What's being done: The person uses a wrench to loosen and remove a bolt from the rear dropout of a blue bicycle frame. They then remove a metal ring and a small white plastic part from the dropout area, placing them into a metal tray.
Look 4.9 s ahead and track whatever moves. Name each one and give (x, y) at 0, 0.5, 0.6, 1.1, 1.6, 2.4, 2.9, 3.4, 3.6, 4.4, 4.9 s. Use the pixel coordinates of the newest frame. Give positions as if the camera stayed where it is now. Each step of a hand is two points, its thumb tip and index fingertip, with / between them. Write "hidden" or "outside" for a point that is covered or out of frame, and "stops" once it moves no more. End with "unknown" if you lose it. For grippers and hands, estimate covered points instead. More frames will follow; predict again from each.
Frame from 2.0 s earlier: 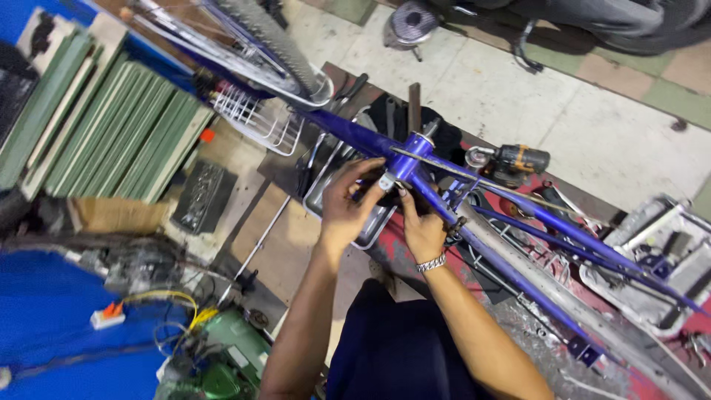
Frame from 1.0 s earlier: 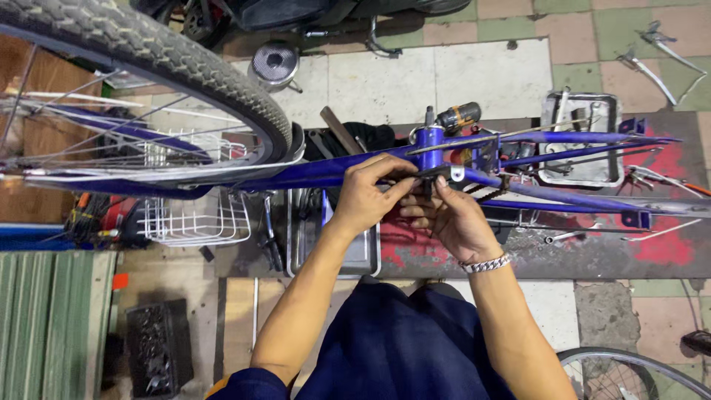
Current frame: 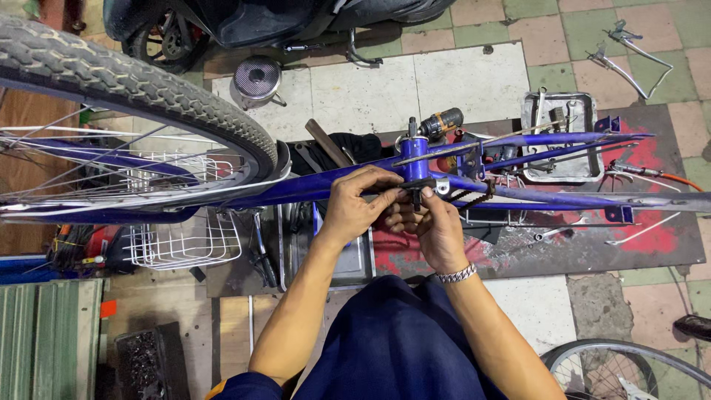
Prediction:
dark metal bracket with silver tab: (422, 183) (424, 186) (423, 185) (420, 189) (426, 187) (424, 189) (426, 188) (421, 185) (427, 182) (422, 159) (420, 157)
left hand: (400, 190)/(399, 179) (401, 192)/(401, 179) (400, 191)/(400, 178) (403, 193)/(401, 178) (404, 194)/(401, 180) (401, 194)/(399, 182) (398, 194)/(394, 184) (415, 210)/(390, 183) (425, 202)/(397, 181) (429, 165)/(408, 161) (431, 158)/(406, 156)
right hand: (430, 190)/(403, 198) (433, 191)/(402, 199) (430, 192)/(404, 198) (423, 194)/(414, 199) (432, 192)/(406, 200) (436, 194)/(410, 202) (420, 195)/(418, 199) (401, 191)/(419, 190) (420, 191)/(430, 195) (463, 115)/(454, 78) (453, 142)/(424, 112)

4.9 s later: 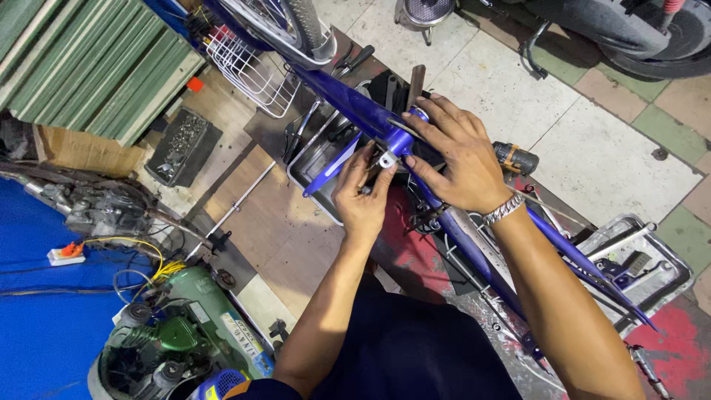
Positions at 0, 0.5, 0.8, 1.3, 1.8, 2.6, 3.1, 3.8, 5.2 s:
dark metal bracket with silver tab: (383, 154) (386, 153) (386, 152) (392, 157) (393, 153) (399, 154) (392, 164) stops

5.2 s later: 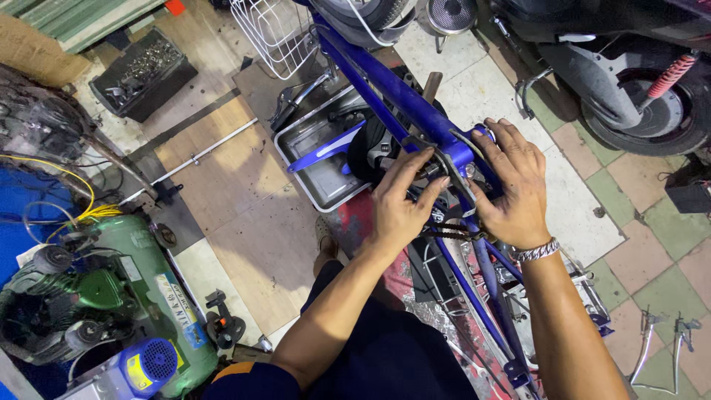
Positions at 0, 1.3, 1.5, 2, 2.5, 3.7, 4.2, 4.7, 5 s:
left hand: (446, 175)/(430, 147) (447, 173)/(425, 149) (433, 159)/(424, 167) (440, 173)/(424, 150) (441, 181)/(420, 148) (441, 182)/(421, 152) (441, 176)/(424, 149) stops
right hand: (465, 186)/(475, 133) (466, 183)/(478, 130) (465, 206)/(473, 146) (450, 182)/(453, 150) (444, 176)/(451, 144) stops

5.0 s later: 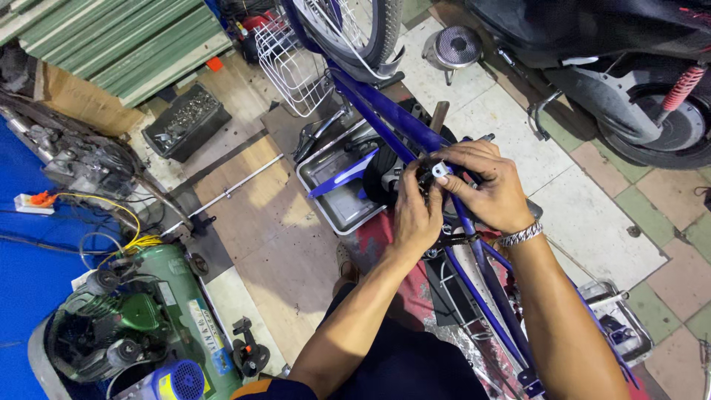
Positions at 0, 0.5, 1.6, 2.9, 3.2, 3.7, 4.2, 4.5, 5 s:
dark metal bracket with silver tab: (435, 169) (433, 170) (438, 153) stops
wooden-handled hammer with metal punch: (439, 117) (439, 117) (439, 117) (439, 117) (439, 117) (439, 117) (407, 112) (408, 102) (323, 151)
left hand: (439, 183)/(419, 157) (432, 179)/(415, 156) (364, 230)/(374, 217) (405, 366)/(402, 356) (407, 348)/(401, 336) (364, 193)/(362, 191) (399, 160)/(390, 153) (391, 156)/(384, 152) (321, 182)/(318, 185)
right hand: (437, 181)/(437, 156) (435, 183)/(435, 158) (381, 232)/(358, 214) outside/(462, 397) (461, 379)/(453, 375) (394, 294)/(392, 293) (342, 226)/(345, 225) (344, 235)/(353, 232) (341, 208)/(349, 201)

